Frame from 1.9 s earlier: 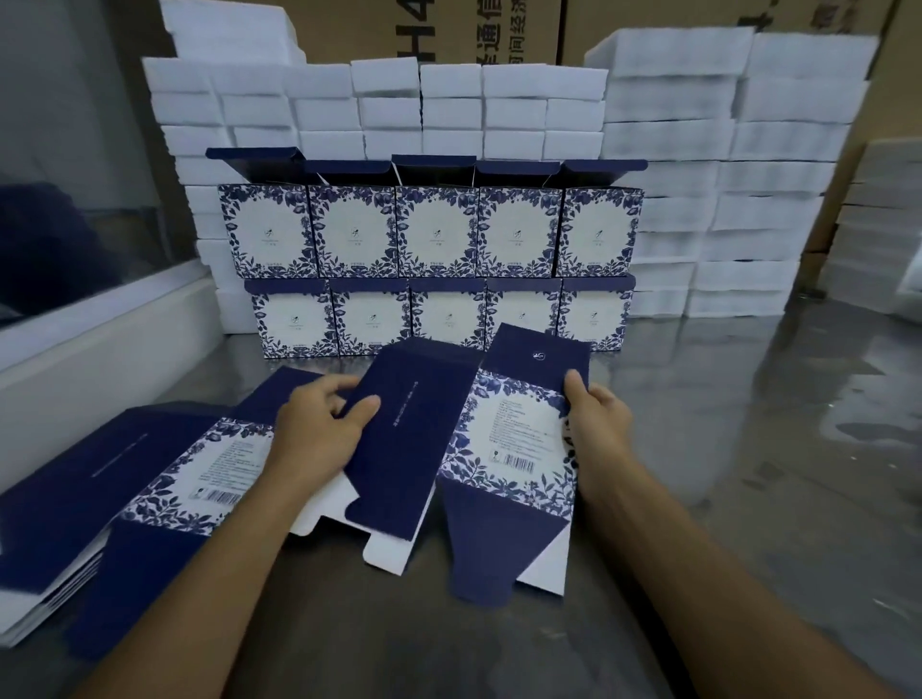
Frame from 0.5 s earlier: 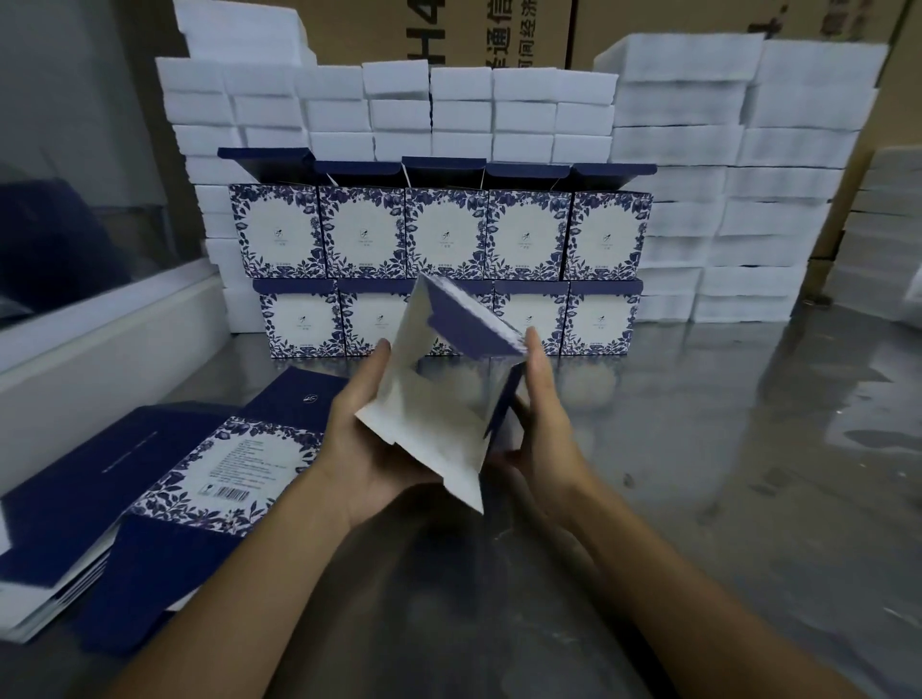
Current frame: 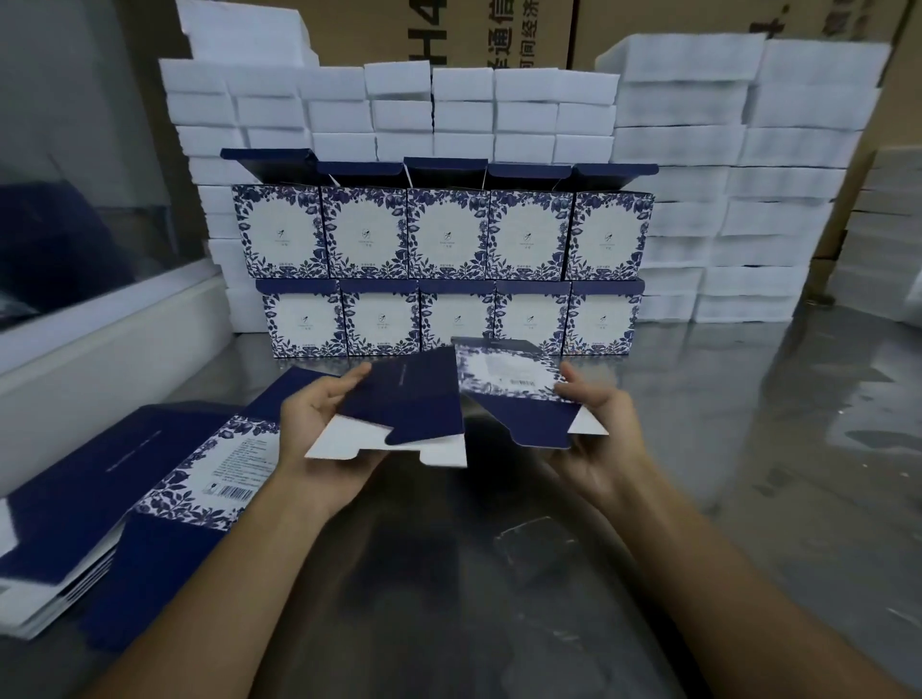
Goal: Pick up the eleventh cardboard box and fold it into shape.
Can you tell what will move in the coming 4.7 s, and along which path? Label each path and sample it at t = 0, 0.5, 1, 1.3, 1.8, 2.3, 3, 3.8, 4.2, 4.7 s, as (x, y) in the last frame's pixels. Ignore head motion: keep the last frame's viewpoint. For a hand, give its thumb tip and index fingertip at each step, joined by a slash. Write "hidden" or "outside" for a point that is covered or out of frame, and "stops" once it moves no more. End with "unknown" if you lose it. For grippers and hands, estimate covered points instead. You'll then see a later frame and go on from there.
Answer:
navy floral cardboard box: (461, 396) (469, 398) (468, 401) (477, 389) (465, 385) (470, 382) (441, 377) (464, 358) (438, 357) (458, 346)
left hand: (366, 381)/(384, 360) (381, 383)/(394, 362) (380, 405)/(367, 362) (426, 372)/(457, 385) (422, 376)/(396, 341) (407, 369)/(399, 418) (345, 363)/(360, 402) (407, 375)/(401, 422) (385, 378)/(390, 419) (449, 412)/(462, 428)
right hand: (549, 389)/(540, 356) (603, 367)/(583, 346) (556, 363)/(529, 341) (564, 332)/(508, 325) (523, 358)/(496, 385) (583, 358)/(575, 353) (490, 455)/(473, 389) (511, 381)/(516, 382) (496, 387)/(512, 378) (459, 404)/(475, 457)

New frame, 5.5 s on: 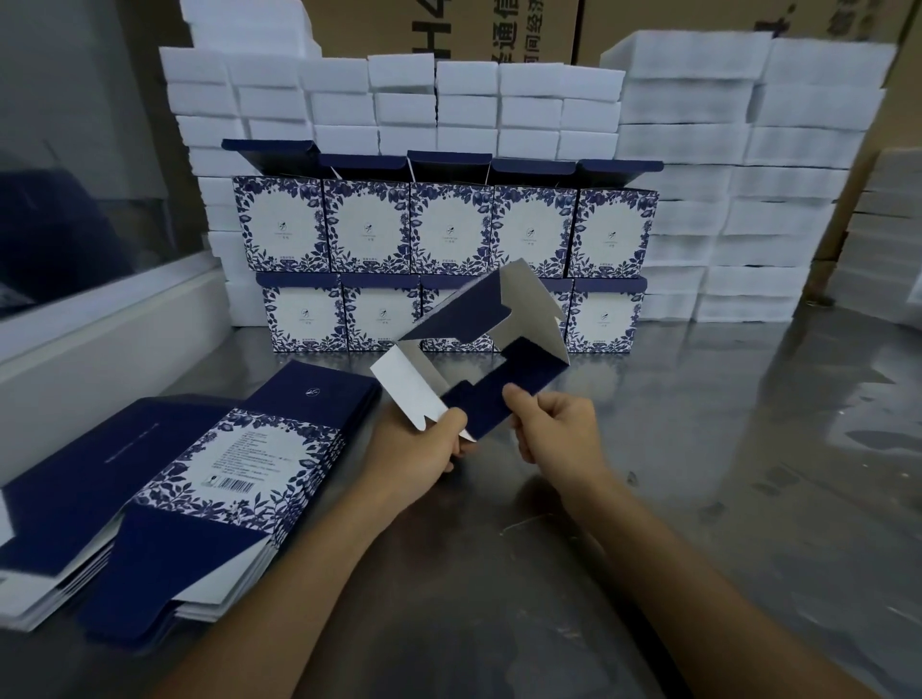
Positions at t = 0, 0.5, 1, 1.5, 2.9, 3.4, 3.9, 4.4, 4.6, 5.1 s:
navy floral cardboard box: (475, 353) (474, 364) (459, 368) (462, 383) (458, 389) (457, 389) (484, 387) (477, 394) stops
left hand: (449, 422)/(459, 451) (438, 401)/(408, 340) (448, 376)/(414, 318) (460, 363)/(422, 368) (419, 355)/(421, 363) (412, 353)/(414, 359) (413, 350)/(434, 338) (430, 374)/(406, 406) (447, 409)/(400, 452) (445, 437)/(404, 460)
right hand: (510, 387)/(514, 435) (533, 390)/(535, 436) (486, 379)/(496, 352) (499, 382)/(510, 382) (504, 398)/(520, 423) (491, 436)/(507, 362) (548, 338)/(546, 378) (526, 342)/(530, 382) stops

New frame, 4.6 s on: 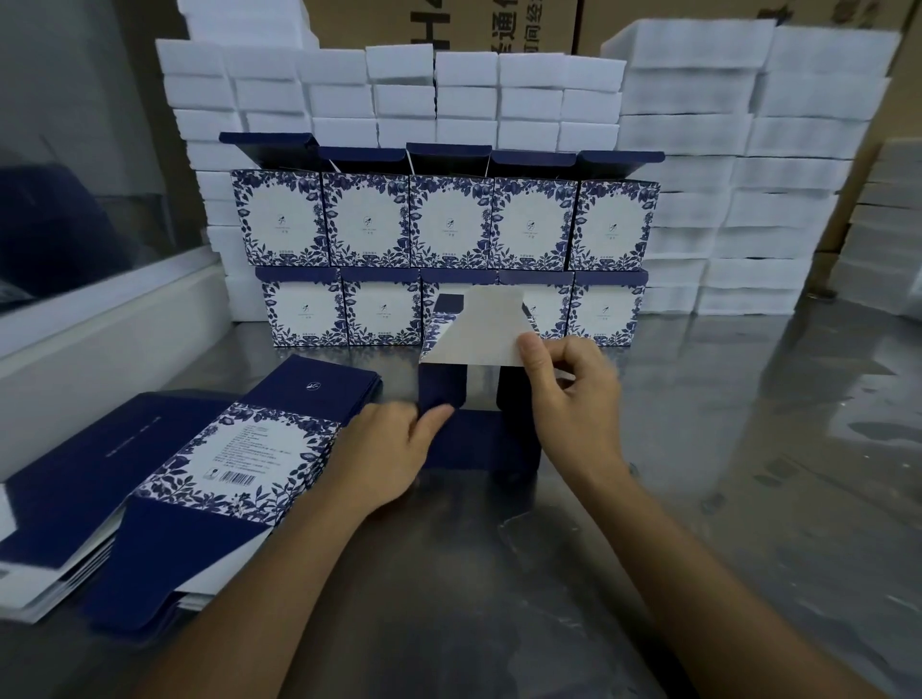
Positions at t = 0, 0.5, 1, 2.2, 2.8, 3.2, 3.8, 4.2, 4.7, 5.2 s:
navy floral cardboard box: (478, 386) (479, 385) (468, 378) (481, 378) (483, 375) (473, 378) (487, 343) (475, 345) (488, 373) (485, 369)
left hand: (447, 402)/(401, 445) (446, 430)/(405, 453) (425, 358)/(424, 331) (465, 381)/(446, 355) (475, 420)/(445, 349) (459, 414)/(421, 353) (441, 370)/(439, 384) (466, 384)/(410, 361) (487, 426)/(429, 424) (483, 449)/(425, 419)
right hand: (527, 334)/(530, 373) (529, 334)/(531, 370) (525, 362)/(516, 349) (509, 369)/(517, 358) (543, 359)/(535, 352) (482, 418)/(523, 355) (542, 351)/(531, 361) (537, 389)/(536, 366) (550, 337)/(510, 350) (556, 380)/(555, 407)

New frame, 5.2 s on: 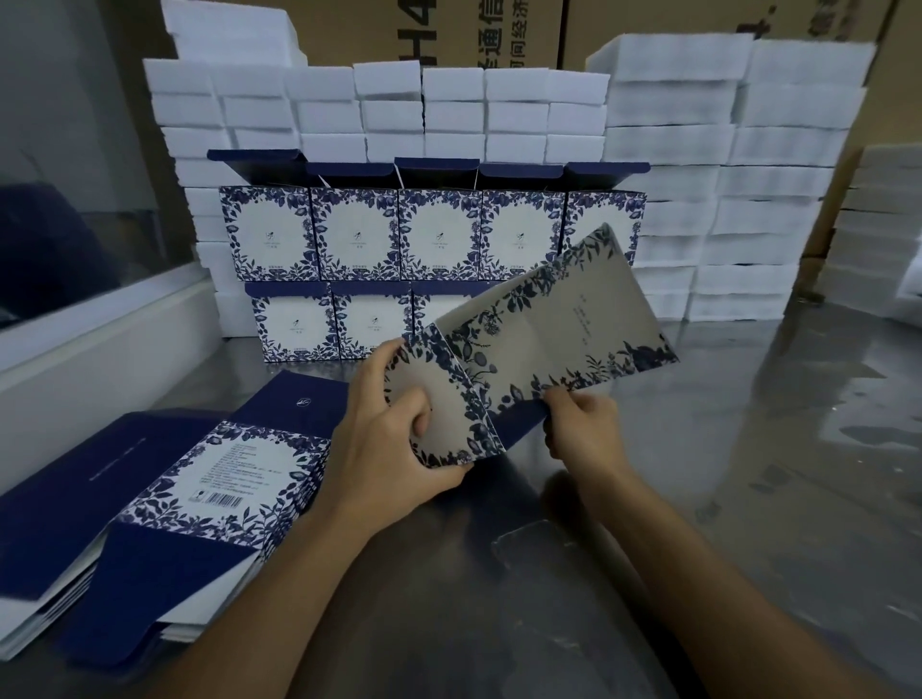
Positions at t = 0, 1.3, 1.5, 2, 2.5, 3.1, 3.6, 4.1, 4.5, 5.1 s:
navy floral cardboard box: (475, 382) (486, 397) (488, 395) (487, 380) (461, 390) (453, 389) (464, 384) (475, 385) (456, 404) (447, 411)
left hand: (475, 463)/(415, 434) (503, 434)/(444, 321) (500, 422)/(451, 318) (390, 350)/(382, 296) (370, 338)/(331, 352) (369, 367)/(371, 404) (423, 381)/(406, 415) (435, 368)/(393, 342) (359, 370)/(394, 372) (384, 359)/(377, 349)
right hand: (548, 391)/(547, 419) (549, 344)/(526, 352) (557, 330)/(527, 340) (560, 330)/(546, 349) (527, 343)/(513, 356) (508, 344)/(506, 344) (511, 337)/(516, 335) (539, 330)/(526, 351) (516, 362)/(542, 331) (531, 357)/(489, 369)

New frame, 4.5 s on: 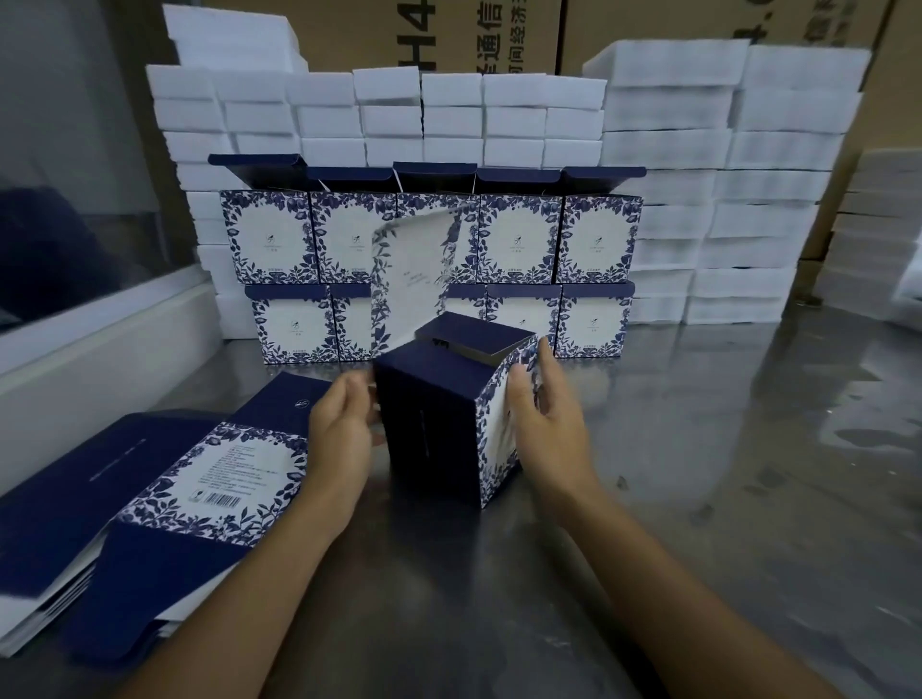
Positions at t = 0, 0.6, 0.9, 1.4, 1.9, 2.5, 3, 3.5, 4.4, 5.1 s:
navy floral cardboard box: (452, 406) (443, 414) (445, 406) (471, 411) (475, 410) (473, 411) (475, 407) (448, 399) (456, 413) (449, 421)
left hand: (356, 373)/(391, 374) (381, 362)/(374, 352) (428, 384)/(369, 317) (418, 381)/(421, 364) (433, 381)/(433, 367) (425, 377)/(427, 368) (426, 382)/(423, 357) (400, 382)/(379, 363) (378, 368)/(397, 352) (397, 377)/(401, 359)
right hand: (512, 365)/(537, 334) (526, 360)/(485, 372) (508, 371)/(520, 333) (493, 362)/(530, 313) (456, 384)/(439, 377) (494, 372)/(499, 363) (546, 361)/(528, 359) (466, 426)/(502, 378) (456, 417)/(533, 335) (489, 370)/(495, 375)

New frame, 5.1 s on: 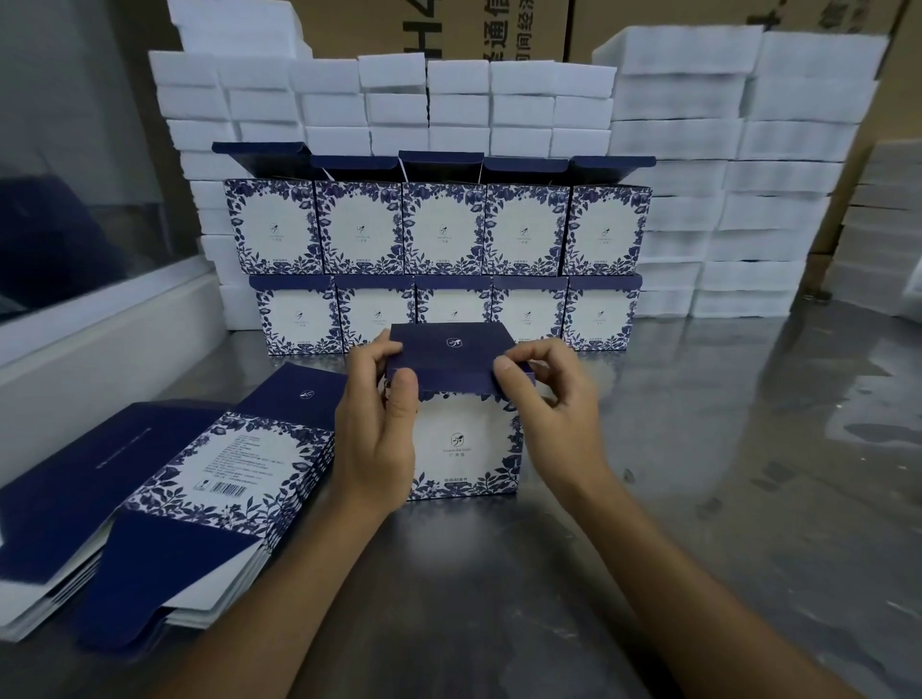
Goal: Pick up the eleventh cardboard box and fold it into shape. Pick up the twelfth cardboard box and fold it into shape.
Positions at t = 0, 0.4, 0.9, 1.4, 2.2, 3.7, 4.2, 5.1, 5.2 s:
navy floral cardboard box: (455, 412) (464, 405) (467, 406) (470, 403) (497, 388) (617, 332) stops
navy floral cardboard box: (174, 460) (174, 460) (174, 460) (174, 460) (174, 460) (231, 397) (417, 382) (542, 375) (524, 380)
flat navy floral cardboard box: hidden hidden hidden hidden hidden (193, 504) (193, 504) (185, 482) (187, 479)
left hand: (404, 366)/(408, 349) (415, 369)/(415, 350) (437, 367)/(432, 366) (449, 368)/(433, 364) (445, 395)/(448, 336) (324, 389)/(346, 363) (461, 425)/(493, 377) (390, 431)/(373, 388) (376, 426)/(364, 381)
right hand: (497, 360)/(502, 366) (480, 370)/(484, 353) (471, 373)/(471, 362) (495, 367)/(494, 358) (472, 392)/(480, 348) (521, 412)/(518, 416) (487, 389)/(466, 375) (668, 344)/(649, 340) (650, 350)/(628, 341)

